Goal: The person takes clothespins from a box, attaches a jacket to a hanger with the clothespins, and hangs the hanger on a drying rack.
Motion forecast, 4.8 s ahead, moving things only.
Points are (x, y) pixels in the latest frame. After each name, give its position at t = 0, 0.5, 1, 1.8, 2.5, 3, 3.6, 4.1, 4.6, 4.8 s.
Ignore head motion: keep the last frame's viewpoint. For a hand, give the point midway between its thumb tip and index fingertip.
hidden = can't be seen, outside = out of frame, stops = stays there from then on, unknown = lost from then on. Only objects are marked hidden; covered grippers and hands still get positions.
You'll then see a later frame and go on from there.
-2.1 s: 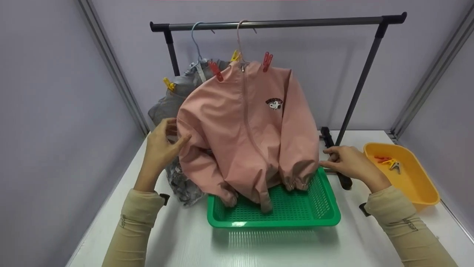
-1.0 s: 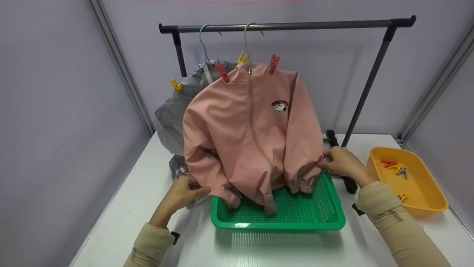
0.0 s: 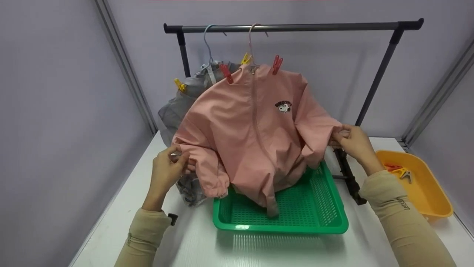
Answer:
left hand: (186, 154) (180, 159) (189, 175) (184, 176) (198, 173) (211, 177) (227, 182) (229, 180) stops
right hand: (331, 131) (336, 125) (330, 149) (339, 143) (327, 143) (315, 148) (306, 153) (309, 156) (305, 156) (304, 157)

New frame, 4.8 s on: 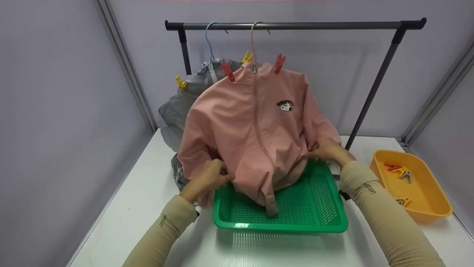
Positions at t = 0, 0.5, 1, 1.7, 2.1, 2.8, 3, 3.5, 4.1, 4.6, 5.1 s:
pink jacket on a pink hanger with red clothespins: (258, 133) (257, 133) (255, 131) (255, 127) (255, 124) stops
left hand: (230, 178) (232, 177) (236, 169) (235, 157) (239, 148) (246, 151) (246, 153) (245, 151) (238, 162) (220, 168) (219, 179)
right hand: (305, 156) (307, 153) (307, 145) (307, 126) (307, 112) (287, 128) (283, 142) (281, 160) (286, 156) (287, 151) (287, 147)

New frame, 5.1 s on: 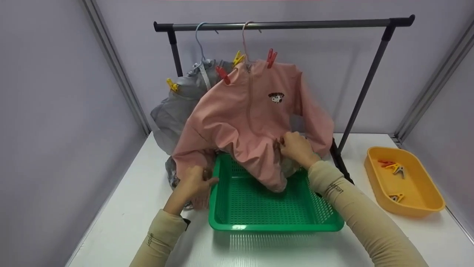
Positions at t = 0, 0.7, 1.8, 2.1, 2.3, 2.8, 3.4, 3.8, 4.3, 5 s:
right hand: (282, 146) (273, 122) (271, 155) (270, 181) (270, 183) (270, 184) (282, 185) (276, 185) (273, 178) (267, 150)

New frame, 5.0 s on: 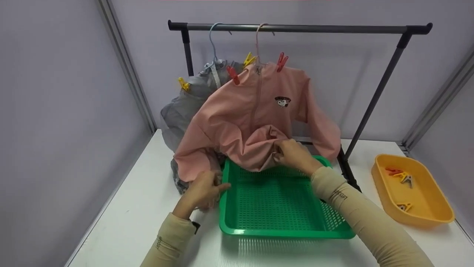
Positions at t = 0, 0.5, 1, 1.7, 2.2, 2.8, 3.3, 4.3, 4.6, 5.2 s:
green plastic basket: (284, 197) (284, 197) (284, 197) (284, 197) (284, 197) (284, 197) (284, 197) (299, 201) (301, 201) (309, 200)
left hand: (225, 187) (225, 188) (231, 185) (235, 165) (232, 158) (220, 169) (222, 171) (236, 174) (239, 174) (247, 172)
right hand: (274, 153) (271, 138) (262, 154) (284, 160) (314, 176) (328, 191) (332, 182) (343, 184) (346, 184) (353, 185)

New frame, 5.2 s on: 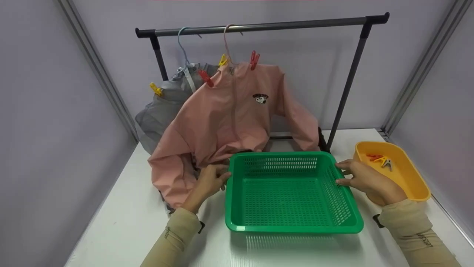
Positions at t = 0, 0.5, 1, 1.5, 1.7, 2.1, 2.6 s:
green plastic basket: (290, 193) (297, 192) (304, 191) (308, 191) stops
left hand: (230, 171) (237, 173) (242, 169) (246, 169) (243, 169) (231, 166) (220, 171)
right hand: (333, 174) (341, 173) (346, 171) (351, 171) (349, 170) (343, 164) (330, 167)

